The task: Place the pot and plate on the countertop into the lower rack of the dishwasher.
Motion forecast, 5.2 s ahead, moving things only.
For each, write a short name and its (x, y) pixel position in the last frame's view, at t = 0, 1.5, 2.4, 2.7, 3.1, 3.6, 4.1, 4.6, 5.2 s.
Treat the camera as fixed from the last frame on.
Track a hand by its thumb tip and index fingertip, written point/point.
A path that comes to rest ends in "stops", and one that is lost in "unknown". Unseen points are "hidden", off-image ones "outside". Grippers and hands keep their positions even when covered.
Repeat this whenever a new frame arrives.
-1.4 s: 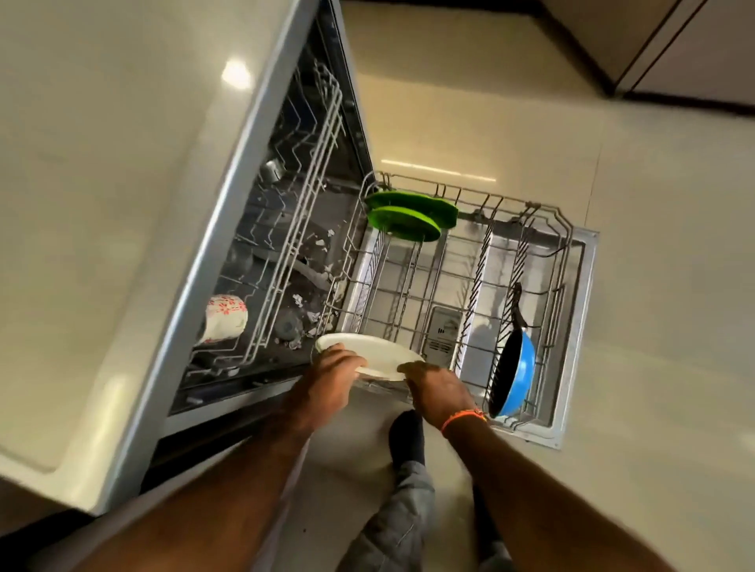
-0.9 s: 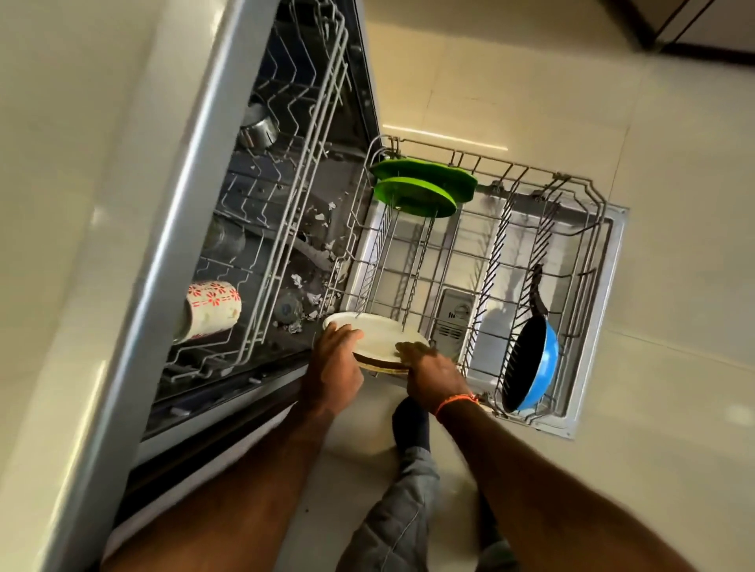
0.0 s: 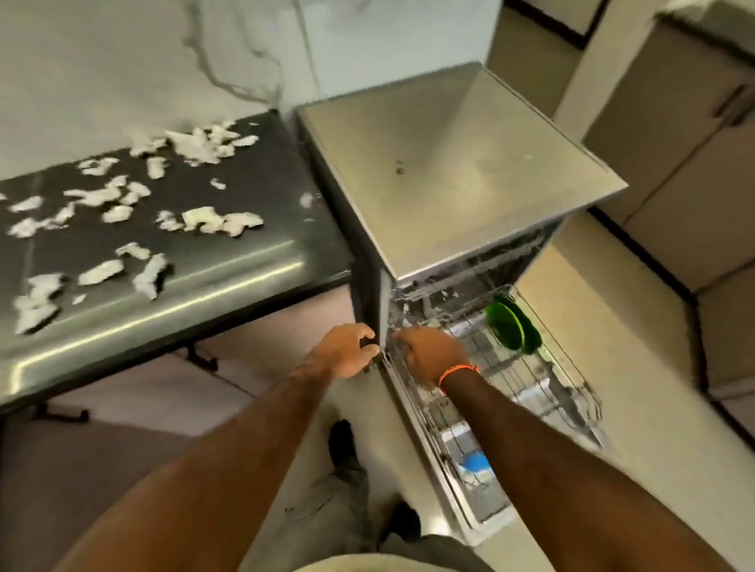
yellow speckled plate: hidden outside outside outside outside outside (103, 318) (422, 385) (463, 353)
left hand: (375, 347)/(370, 338) outside outside outside outside outside (67, 323)/(79, 312) (370, 345)/(377, 342) (447, 347)/(445, 347)
right hand: (408, 349)/(395, 337) outside outside outside outside outside (225, 316)/(195, 301) (451, 400)/(451, 376) (463, 379)/(461, 371)

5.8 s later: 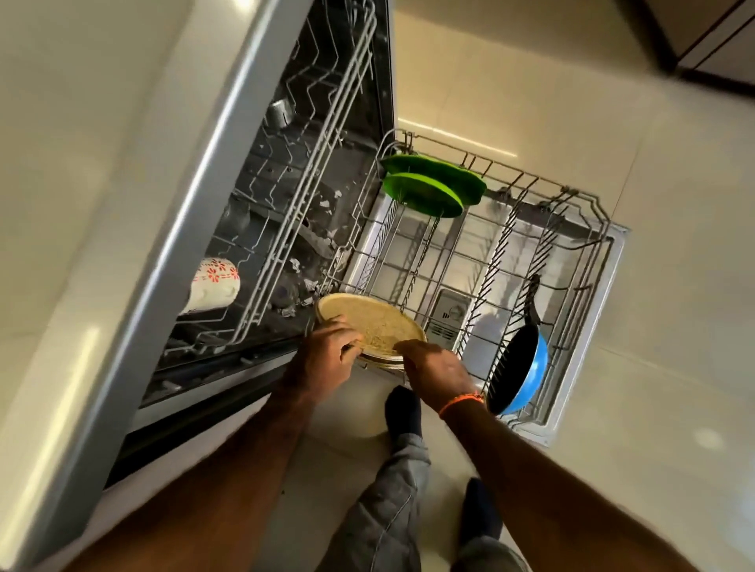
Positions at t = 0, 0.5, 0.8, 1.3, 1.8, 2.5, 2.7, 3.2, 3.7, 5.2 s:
yellow speckled plate: (372, 326) (372, 313) (369, 325) (391, 350) stops
left hand: (355, 352)/(358, 338) (358, 348)/(357, 323) (364, 395)/(356, 344) outside unknown
right hand: (407, 358)/(397, 346) (402, 350)/(386, 326) (410, 386)/(387, 352) outside unknown

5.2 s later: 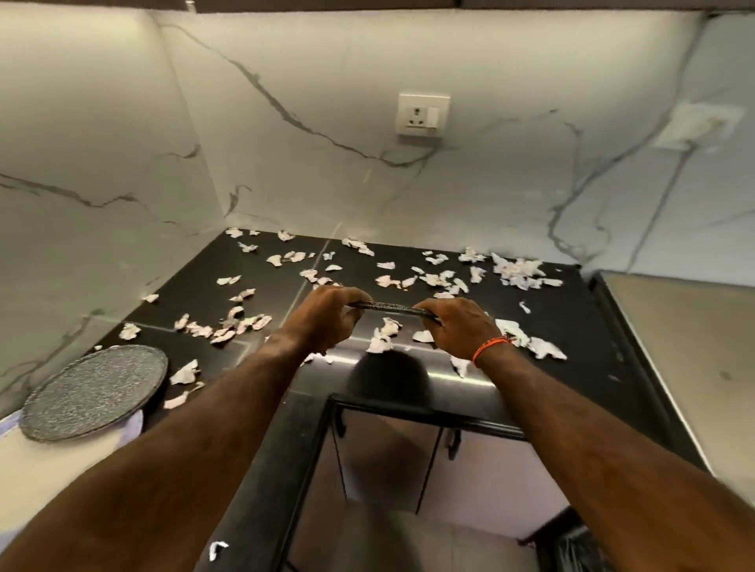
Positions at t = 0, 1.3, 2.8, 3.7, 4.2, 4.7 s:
grey speckled plate: (390, 308) outside outside hidden hidden hidden
left hand: (359, 309)/(371, 299) outside outside (488, 493)/(483, 484) (260, 451)/(244, 419) (125, 441)/(105, 425)
right hand: (427, 317)/(415, 308) outside outside (538, 471)/(512, 446) (311, 416)/(296, 393) (183, 406)/(166, 397)

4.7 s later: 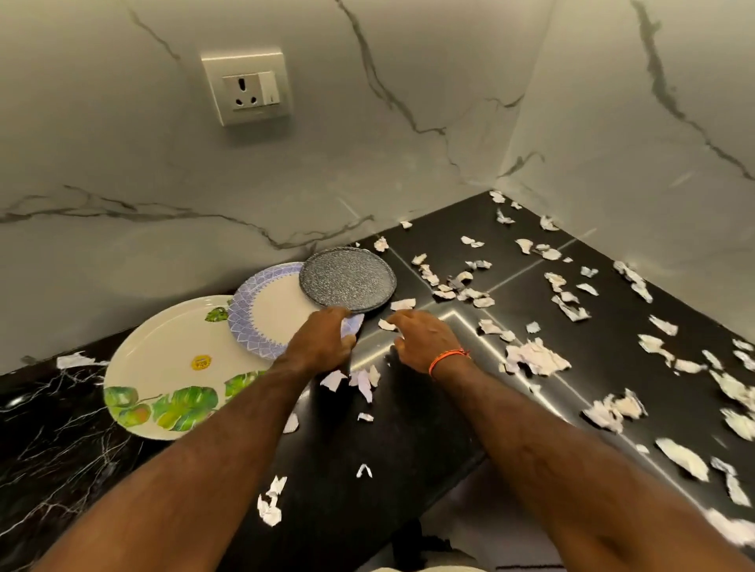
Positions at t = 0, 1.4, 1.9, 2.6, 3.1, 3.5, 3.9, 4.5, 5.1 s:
grey speckled plate: (347, 280) (522, 384) outside hidden outside outside outside outside hidden
left hand: (352, 338)/(345, 315) (462, 371)/(488, 357) outside unknown
right hand: (399, 341)/(390, 323) (575, 443)/(561, 414) outside unknown

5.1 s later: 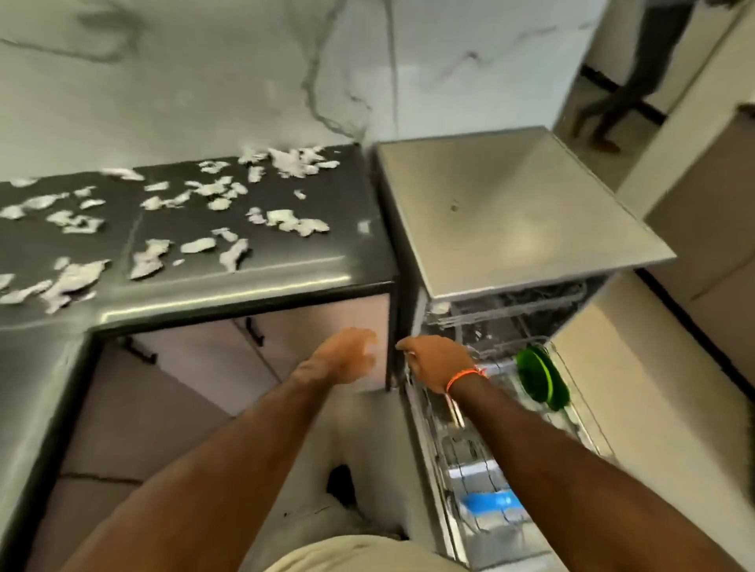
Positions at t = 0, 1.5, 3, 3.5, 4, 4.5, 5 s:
white plate with blue rim: hidden outside outside (225, 298) (504, 375) (639, 401) (613, 420)
left hand: (373, 354)/(373, 337) outside outside (150, 300)/(176, 293) (460, 353)/(458, 342) (616, 386)/(607, 369) (588, 378)/(600, 378)
right hand: (409, 356)/(395, 345) outside (55, 361)/(26, 351) (275, 330)/(266, 314) (530, 416)/(528, 395) (594, 464)/(670, 425) (632, 472)/(633, 452)

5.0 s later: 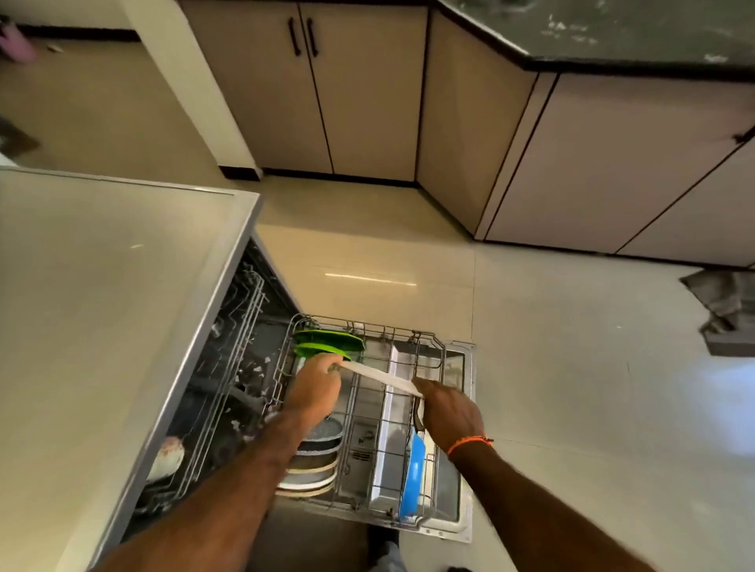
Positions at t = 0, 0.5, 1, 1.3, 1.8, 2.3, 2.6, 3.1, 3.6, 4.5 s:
white plate with blue rim: (380, 376) (402, 333) (400, 337) (399, 334) (397, 345) (397, 345) (397, 345) hidden hidden hidden
left hand: (330, 374)/(337, 353) (375, 326)/(385, 317) (375, 332)/(378, 317) (369, 334)/(370, 311) (365, 372)/(360, 345) (300, 561)/(279, 523) outside unknown
right hand: (430, 399)/(414, 377) (434, 339)/(420, 327) (433, 336)/(430, 333) (436, 343)/(434, 322) (413, 367)/(409, 341) (335, 501)/(314, 474) outside outside unknown

